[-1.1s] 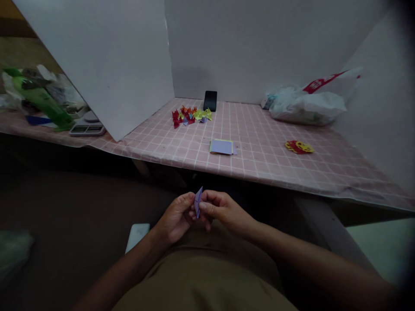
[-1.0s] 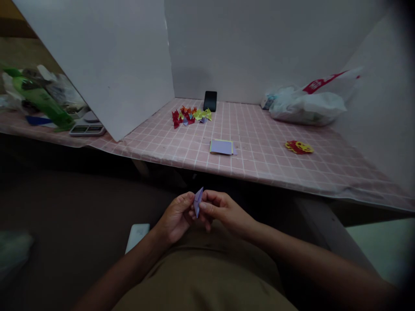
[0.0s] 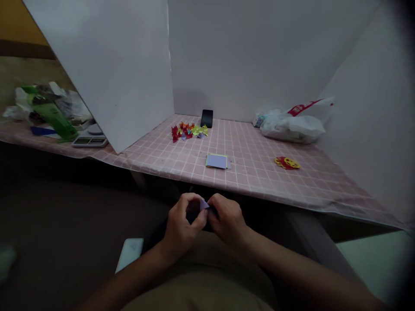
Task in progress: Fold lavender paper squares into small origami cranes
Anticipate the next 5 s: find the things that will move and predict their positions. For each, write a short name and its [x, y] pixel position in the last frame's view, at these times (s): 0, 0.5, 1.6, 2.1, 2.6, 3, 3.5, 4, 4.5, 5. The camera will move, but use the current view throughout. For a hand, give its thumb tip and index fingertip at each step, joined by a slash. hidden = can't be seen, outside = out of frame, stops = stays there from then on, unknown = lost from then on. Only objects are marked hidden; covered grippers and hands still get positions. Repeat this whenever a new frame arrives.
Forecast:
folded lavender paper: [204, 205] [203, 205] [196, 222] [196, 218] [194, 214] [192, 210] [192, 204] [194, 206] [194, 215] [194, 221]
left hand: [204, 211]/[202, 201] [200, 212]/[201, 215] [198, 208]/[196, 218] [195, 206]/[192, 215] [191, 205]/[189, 215] [189, 202]/[189, 213] [191, 207]/[192, 209] [194, 211]/[193, 215] [191, 209]/[194, 214] [192, 213]/[194, 221]
right hand: [211, 206]/[209, 214] [211, 205]/[207, 209] [203, 219]/[195, 222] [202, 213]/[202, 219] [197, 211]/[201, 221] [195, 211]/[199, 219] [199, 207]/[201, 208] [202, 207]/[202, 210] [202, 213]/[201, 217] [199, 217]/[199, 222]

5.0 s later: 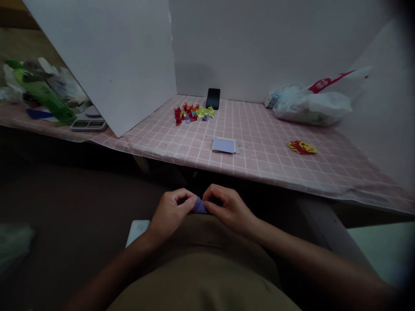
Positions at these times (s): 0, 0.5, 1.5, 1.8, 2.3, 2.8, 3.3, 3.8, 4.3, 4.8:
left hand: [198, 198]/[199, 206] [199, 199]/[201, 206] [202, 200]/[203, 206] [202, 197]/[200, 204] [195, 192]/[194, 197] [196, 193]/[197, 198] [198, 194]/[197, 200] [200, 197]/[201, 205] stops
right hand: [205, 202]/[206, 207] [205, 201]/[206, 206] [203, 205]/[206, 203] [202, 205]/[206, 202] [200, 201]/[201, 202] [199, 204]/[201, 202] [200, 202]/[202, 198] [203, 201]/[209, 207] stops

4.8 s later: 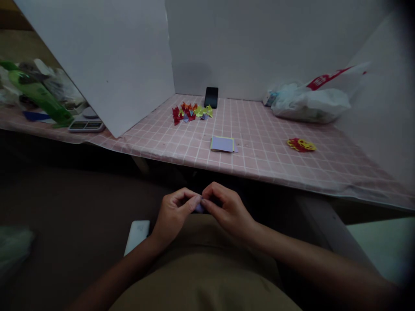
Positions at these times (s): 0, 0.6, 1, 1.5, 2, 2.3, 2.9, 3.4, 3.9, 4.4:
folded lavender paper: [200, 206] [200, 205] [200, 202] [203, 191] [201, 194] [201, 193] [206, 194] [204, 197] [207, 204] [202, 204]
left hand: [199, 197]/[200, 204] [199, 194]/[199, 203] [202, 191]/[200, 200] [205, 194]/[204, 197] [196, 189]/[198, 199] [202, 191]/[200, 198] [205, 194]/[201, 207] [205, 195]/[200, 207] [206, 197]/[204, 205] [201, 192]/[199, 202]
right hand: [203, 200]/[206, 206] [198, 200]/[204, 207] [200, 200]/[205, 205] [205, 193]/[212, 202] [203, 193]/[209, 205] [202, 193]/[210, 205] [207, 186]/[215, 199] [203, 190]/[208, 201] [202, 193]/[211, 205] [200, 197]/[208, 206]

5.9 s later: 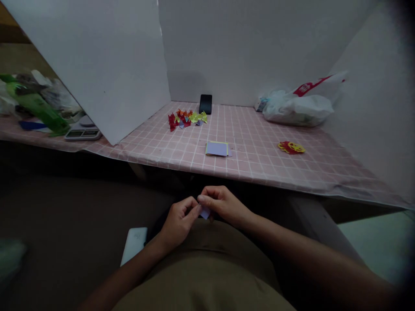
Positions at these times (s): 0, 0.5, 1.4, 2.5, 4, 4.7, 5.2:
folded lavender paper: [204, 212] [204, 211] [204, 200] [197, 197] [196, 195] [203, 199] [203, 200]
left hand: [203, 205]/[199, 215] [204, 204]/[197, 218] [206, 205]/[199, 216] [193, 199]/[189, 195] [193, 198]/[193, 195] [201, 205]/[200, 199] [203, 205]/[200, 200]
right hand: [197, 197]/[202, 206] [199, 196]/[210, 209] [204, 189]/[208, 201] [200, 196]/[202, 191] [198, 199]/[198, 189] [202, 192]/[206, 197] [201, 193]/[206, 199]

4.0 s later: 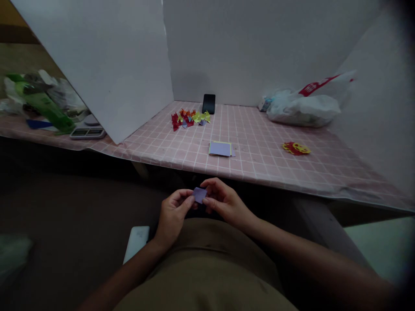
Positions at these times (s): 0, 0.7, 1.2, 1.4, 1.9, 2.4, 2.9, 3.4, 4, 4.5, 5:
folded lavender paper: [200, 195] [206, 199] [206, 200] [206, 200] [206, 200] [205, 202] stops
left hand: [197, 197]/[196, 195] [205, 205]/[203, 199] [206, 205]/[203, 200] [205, 205]/[203, 201] [206, 205]/[204, 201] [201, 203]/[200, 203] [206, 206]/[204, 202] [207, 206]/[203, 202] [203, 205]/[201, 203] [198, 201]/[196, 201] [199, 200]/[197, 201]
right hand: [201, 199]/[202, 189] [205, 192]/[210, 197] [204, 193]/[210, 199] [204, 192]/[209, 199] [204, 191]/[209, 198] [203, 195]/[206, 201] [204, 191]/[208, 198] [204, 192]/[207, 198] [202, 193]/[205, 201] [198, 206]/[201, 200] [200, 200]/[204, 201]

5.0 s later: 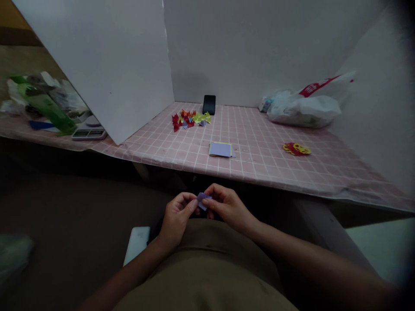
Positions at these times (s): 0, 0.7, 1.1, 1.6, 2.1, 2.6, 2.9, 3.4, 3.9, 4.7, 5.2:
left hand: [199, 200]/[198, 201] [198, 201]/[198, 204] [200, 201]/[199, 204] [198, 199]/[198, 203] [200, 206]/[205, 206] [200, 207]/[202, 208] [196, 203]/[196, 205] [198, 203]/[195, 205] [200, 203]/[195, 198] [200, 202]/[195, 212] [200, 201]/[194, 211]
right hand: [201, 201]/[205, 202] [202, 199]/[207, 205] [201, 202]/[206, 203] [204, 198]/[210, 204] [202, 202]/[207, 203] [201, 203]/[205, 203] [198, 207]/[203, 206] [201, 202]/[207, 211] [201, 202]/[206, 211] [202, 194]/[206, 206] [203, 197]/[210, 207]

